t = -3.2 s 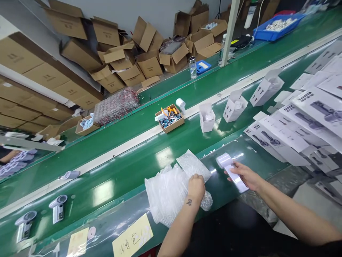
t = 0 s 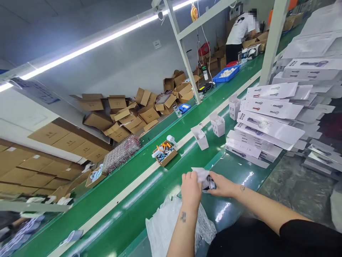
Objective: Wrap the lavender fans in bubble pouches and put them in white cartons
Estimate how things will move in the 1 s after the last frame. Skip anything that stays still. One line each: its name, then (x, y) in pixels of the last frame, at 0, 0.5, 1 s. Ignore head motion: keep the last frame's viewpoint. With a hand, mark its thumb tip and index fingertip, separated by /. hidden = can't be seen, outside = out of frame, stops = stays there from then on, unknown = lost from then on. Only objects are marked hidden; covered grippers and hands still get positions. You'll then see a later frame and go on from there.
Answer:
white fan carton: (204, 178) (206, 174) (197, 175)
left hand: (196, 181)/(197, 179) (207, 183)/(207, 177) (209, 192)/(206, 178)

